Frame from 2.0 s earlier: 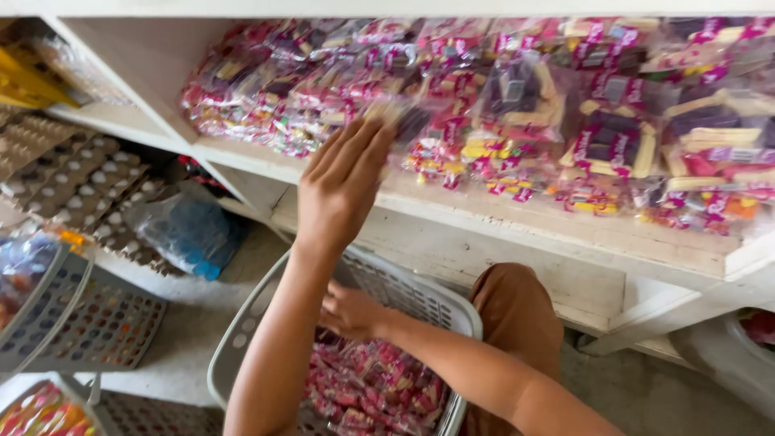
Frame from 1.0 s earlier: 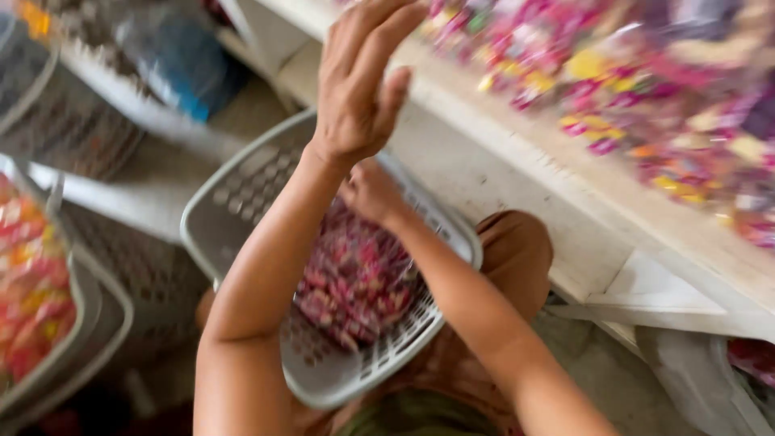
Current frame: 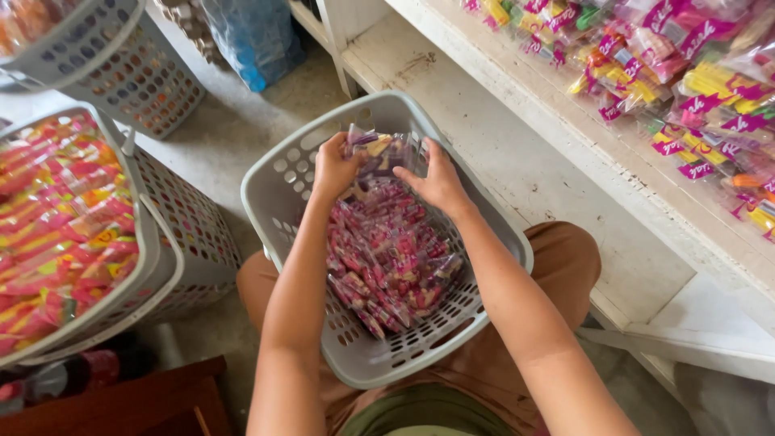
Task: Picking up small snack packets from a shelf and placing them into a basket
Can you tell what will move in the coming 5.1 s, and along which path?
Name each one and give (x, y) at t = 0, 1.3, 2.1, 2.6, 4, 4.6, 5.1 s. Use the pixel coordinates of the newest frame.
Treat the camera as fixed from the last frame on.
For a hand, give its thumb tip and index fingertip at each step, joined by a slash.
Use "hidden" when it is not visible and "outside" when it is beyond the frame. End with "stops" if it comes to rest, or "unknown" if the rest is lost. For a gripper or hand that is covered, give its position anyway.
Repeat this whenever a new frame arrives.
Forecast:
purple and cream snack packet: (380, 151) outside outside hidden hidden hidden hidden
purple and cream snack packet: hidden hidden hidden hidden (383, 167) (387, 148) (378, 160)
left hand: (366, 158)/(359, 140) (357, 3)/outside outside outside (339, 146)/(347, 141) (348, 137)/(354, 143) (378, 167)/(341, 131)
right hand: (394, 173)/(427, 142) (428, 97)/(422, 103) (422, 130)/(420, 124) (408, 132)/(406, 133) (417, 118)/(381, 132) (406, 128)/(405, 148) (389, 157)/(405, 160)

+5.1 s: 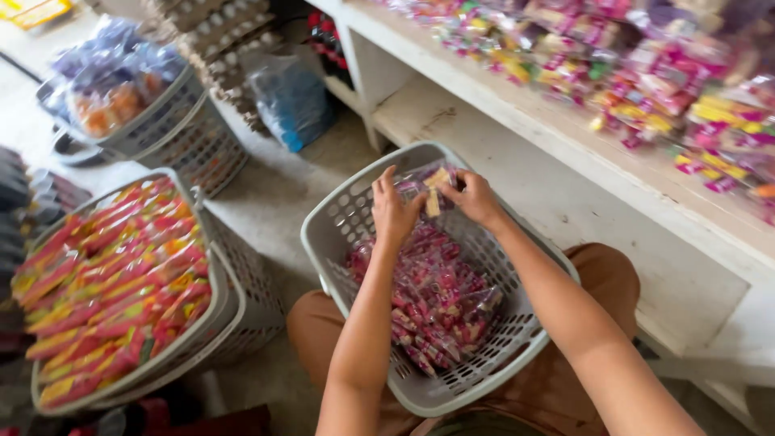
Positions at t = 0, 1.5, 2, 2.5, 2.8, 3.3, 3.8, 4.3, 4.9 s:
purple and cream snack packet: (426, 191) (425, 202) (431, 211) (429, 216) (434, 205) (467, 244) (466, 266) (473, 273) (523, 232)
left hand: (427, 197)/(394, 169) (428, 198)/(424, 185) (428, 195)/(427, 188) (419, 183)/(420, 181) (427, 190)/(425, 188) (485, 245)/(466, 238) (470, 244)/(455, 247) (482, 252)/(468, 266) (482, 249)/(474, 228)
right hand: (435, 188)/(448, 190) (441, 186)/(439, 179) (443, 184)/(442, 181) (429, 203)/(433, 187) (432, 201)/(434, 179) (474, 219)/(480, 216) (470, 258)/(479, 252) (482, 249)/(480, 260) (561, 253)/(553, 251)

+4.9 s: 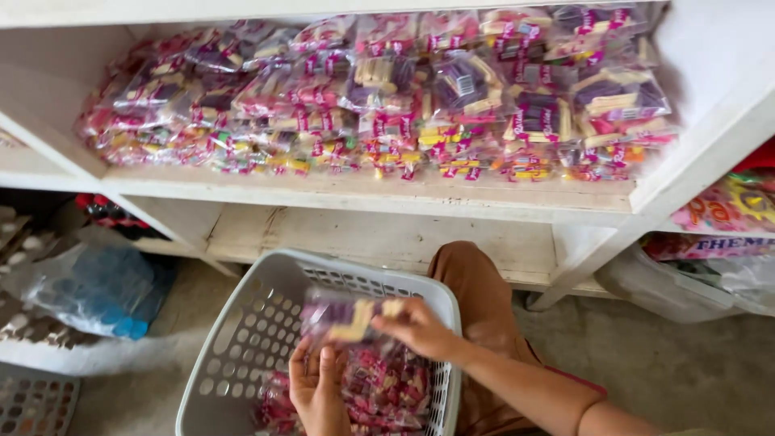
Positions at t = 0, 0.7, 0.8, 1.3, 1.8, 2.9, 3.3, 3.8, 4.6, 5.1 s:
purple and cream snack packet: (348, 319) (588, 92) (592, 93) (591, 90) (608, 98) stops
left hand: (327, 355)/(312, 339) (326, 364)/(312, 350) (327, 365)/(316, 349) (329, 367)/(321, 353) (330, 358)/(324, 347) (498, 179)/(497, 183) (499, 174)/(495, 189) (539, 169)/(561, 147) (554, 122)/(550, 92) (553, 135)/(552, 99)
right hand: (374, 327)/(370, 326) (560, 103)/(576, 70) (558, 112)/(591, 66) (574, 105)/(594, 75) (518, 140)/(535, 108) (535, 206)/(547, 187) (537, 196)/(543, 195) (552, 195)/(551, 200) (562, 185)/(566, 177) (552, 175)/(557, 167)

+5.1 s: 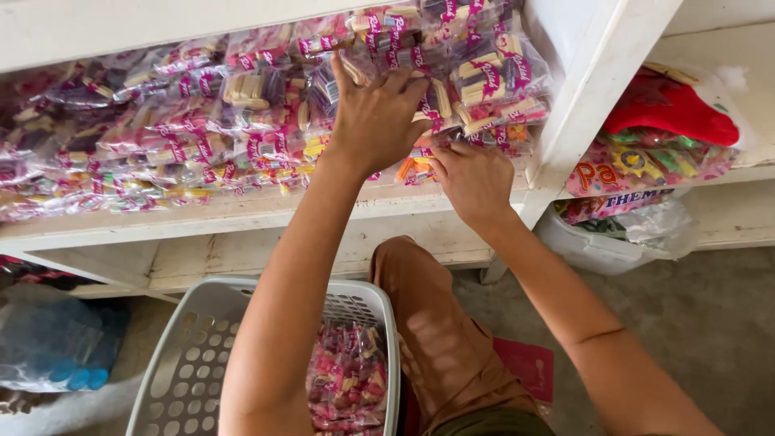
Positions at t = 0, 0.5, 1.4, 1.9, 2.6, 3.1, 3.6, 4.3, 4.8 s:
left hand: (429, 118)/(420, 81) (419, 174)/(437, 69) (524, 121)/(520, 61) (529, 77)/(495, 29) (353, 195)/(352, 189) (355, 180)/(357, 174) (349, 184)/(343, 179) (369, 173)/(371, 158) (366, 184)/(367, 179)
right hand: (438, 157)/(441, 148) (466, 150)/(467, 146) (512, 154)/(515, 144) (521, 166)/(520, 149) (384, 156)/(367, 149) (343, 159)/(308, 124) (327, 139)/(315, 109) (332, 155)/(309, 120) (350, 139)/(312, 119)

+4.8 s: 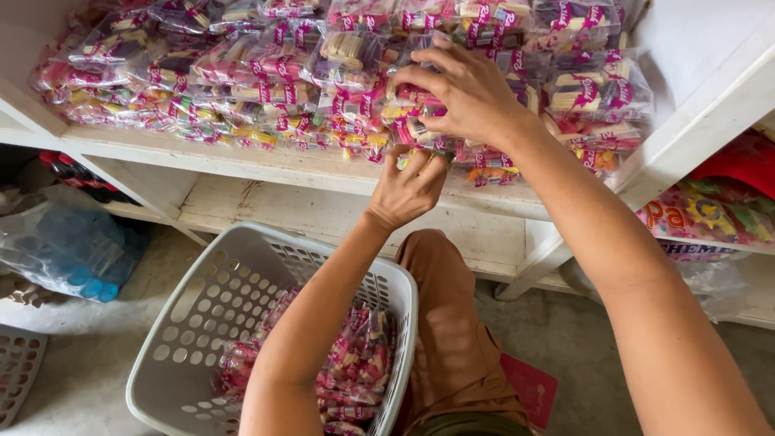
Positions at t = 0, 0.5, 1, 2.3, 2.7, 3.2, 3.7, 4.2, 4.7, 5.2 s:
left hand: (436, 162)/(439, 157) (334, 158)/(337, 152) (360, 153)/(344, 155) (314, 145)/(312, 131) (330, 132)/(321, 126) (323, 119)/(330, 125) (260, 168)/(262, 160) (296, 149)/(305, 150) (275, 158)/(286, 160) (230, 169)/(235, 156)
right hand: (430, 114)/(403, 84) (370, 120)/(340, 44) (380, 147)/(367, 138) (361, 150)/(372, 145) (347, 105)/(310, 39) (307, 94)/(302, 42) (287, 92)/(283, 22) (255, 118)/(221, 54) (273, 114)/(232, 72) (244, 145)/(241, 155)

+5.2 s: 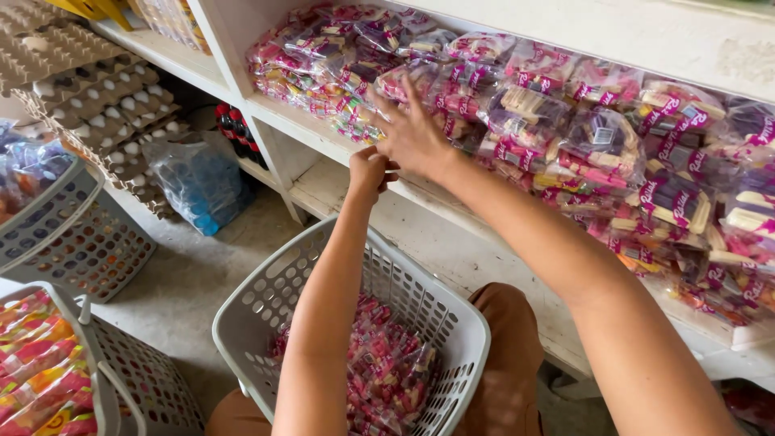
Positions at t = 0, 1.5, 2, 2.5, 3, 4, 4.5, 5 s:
left hand: (382, 158)/(388, 150) (373, 157)/(356, 145) (371, 138)/(366, 139) (373, 145)/(371, 149) (366, 147)/(368, 150) (358, 143)/(348, 153) (325, 124)/(331, 136) (321, 120)/(327, 130)
right hand: (405, 144)/(399, 151) (382, 125)/(383, 62) (380, 119)/(380, 78) (393, 116)/(379, 74) (362, 107)/(380, 68) (331, 92)/(327, 54) (337, 83)/(346, 62) (303, 80)/(286, 40)

